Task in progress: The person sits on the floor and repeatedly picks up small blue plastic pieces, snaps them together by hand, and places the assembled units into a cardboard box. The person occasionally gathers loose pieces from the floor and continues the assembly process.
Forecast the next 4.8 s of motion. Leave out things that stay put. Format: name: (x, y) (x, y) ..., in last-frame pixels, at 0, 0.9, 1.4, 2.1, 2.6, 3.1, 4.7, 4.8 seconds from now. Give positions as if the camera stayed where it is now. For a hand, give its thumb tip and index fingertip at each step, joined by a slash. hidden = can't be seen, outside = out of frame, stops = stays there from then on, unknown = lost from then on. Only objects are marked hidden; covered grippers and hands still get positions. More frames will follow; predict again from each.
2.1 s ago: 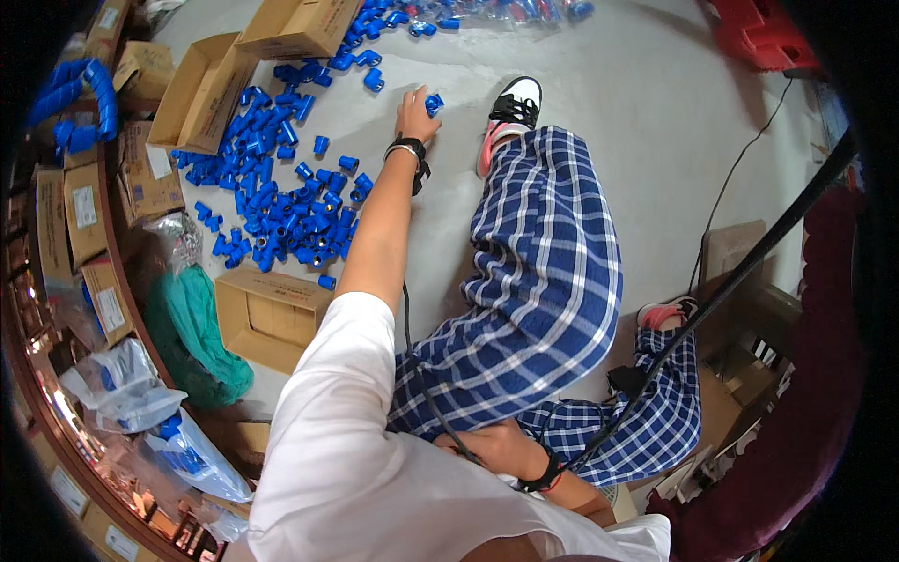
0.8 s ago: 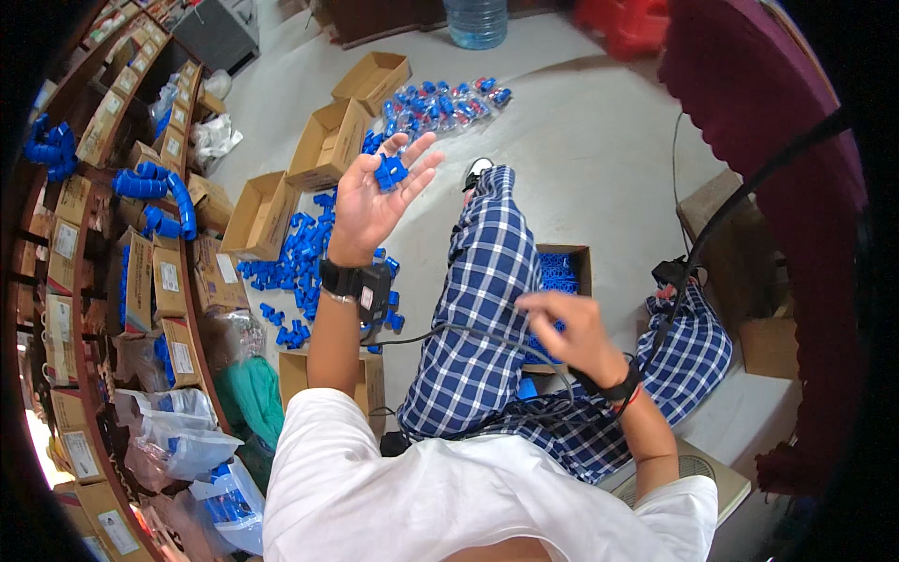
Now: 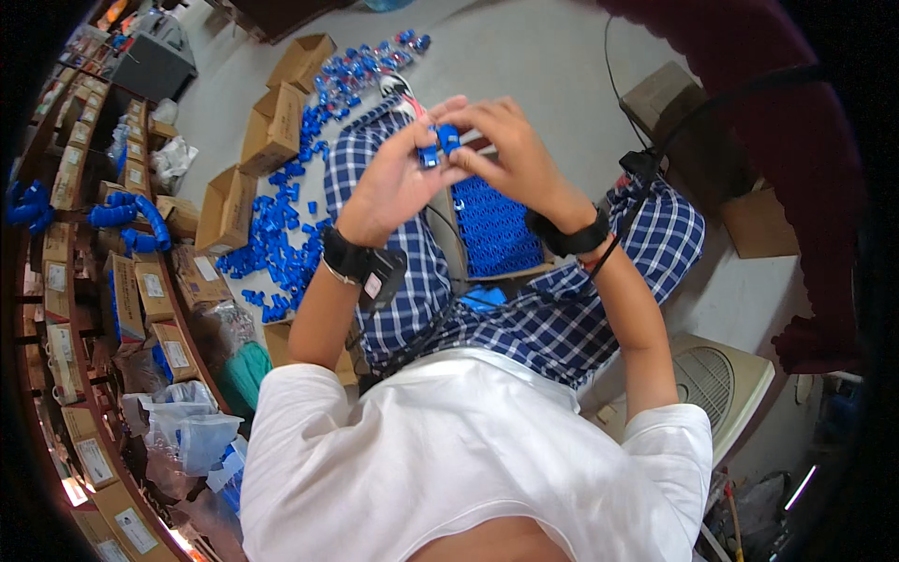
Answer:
small blue plastic pieces: (440, 145) (488, 191) (481, 192) (470, 195) (485, 200) (492, 202) hidden hidden
left hand: (432, 135)/(465, 105) (484, 208)/(482, 209) (479, 206)/(478, 208) (475, 197)/(467, 186) (488, 204)/(483, 195) (491, 213)/(487, 203) (508, 222)/(508, 210) (509, 222)/(508, 210)
right hand: (460, 154)/(447, 120) (483, 195)/(488, 185) (476, 196)/(485, 185) (475, 192)/(473, 191) (488, 192)/(484, 190) (494, 199)/(489, 193) (508, 194)/(501, 187) (508, 194)/(503, 188)

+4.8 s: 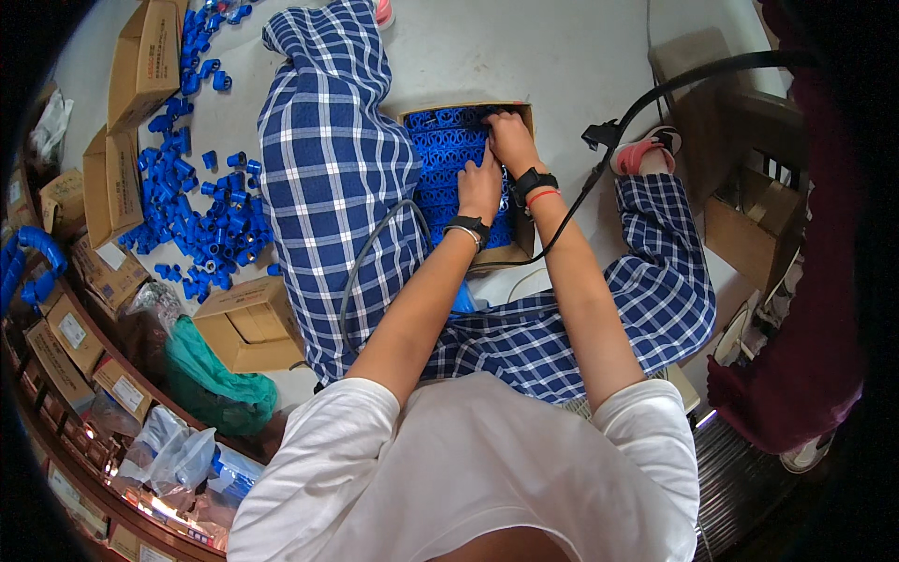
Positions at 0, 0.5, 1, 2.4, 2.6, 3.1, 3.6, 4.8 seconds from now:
left hand: (489, 173)/(490, 154) (487, 177)/(491, 153) (487, 179)/(489, 162) (488, 181)/(489, 174) (488, 180)/(491, 166) (487, 179)/(492, 159) (488, 179)/(493, 159) (473, 131)/(491, 130)
right hand: (494, 132)/(487, 121) (495, 135)/(488, 125) (487, 132)/(486, 127) (486, 137)/(483, 132) (489, 135)/(484, 126) (493, 138)/(488, 126) (491, 133)/(487, 127) (494, 154)/(496, 134)

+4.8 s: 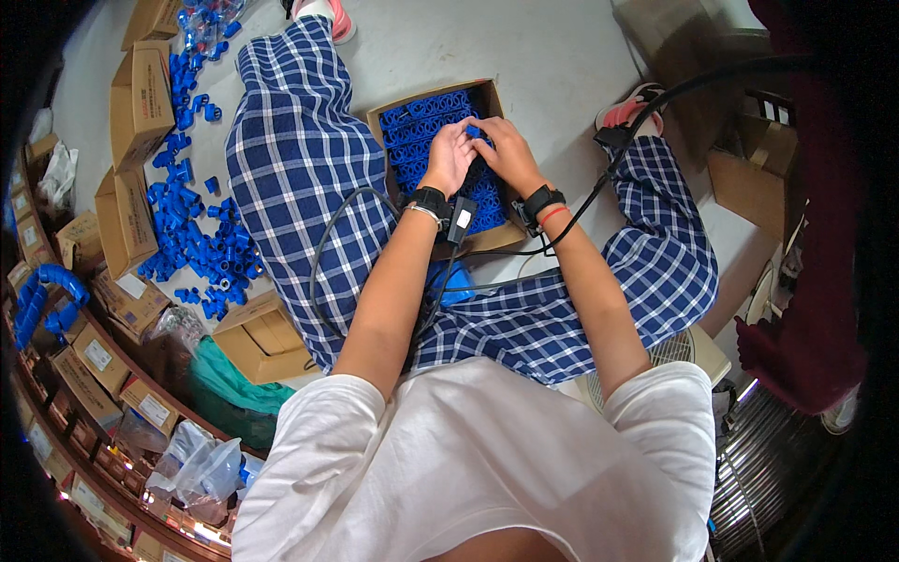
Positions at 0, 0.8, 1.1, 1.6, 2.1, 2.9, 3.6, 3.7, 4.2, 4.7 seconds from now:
left hand: (453, 123)/(472, 119) (473, 125)/(466, 109) (476, 128)/(465, 112) (478, 129)/(467, 113) stops
right hand: (475, 142)/(474, 122) (482, 118)/(477, 105) (485, 118)/(486, 115) (488, 116)/(489, 117) (484, 119)/(484, 117) (490, 118)/(484, 116) (497, 125)/(489, 117) (498, 125)/(488, 117) (494, 121)/(493, 120) (498, 123)/(496, 122)

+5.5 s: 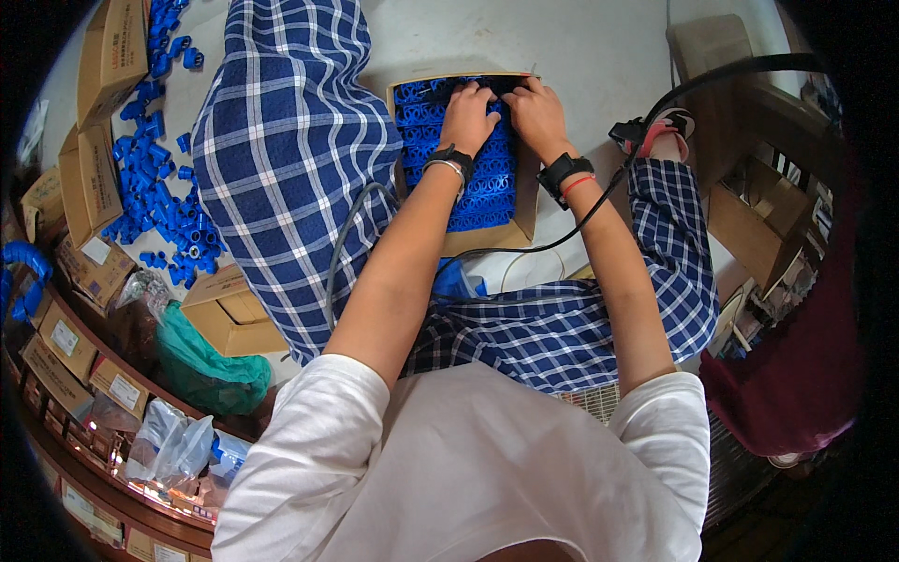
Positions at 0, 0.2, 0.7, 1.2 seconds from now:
right hand: (513, 107)/(509, 103) (515, 109)/(507, 101) (514, 112)/(509, 104) (534, 107)/(524, 97)

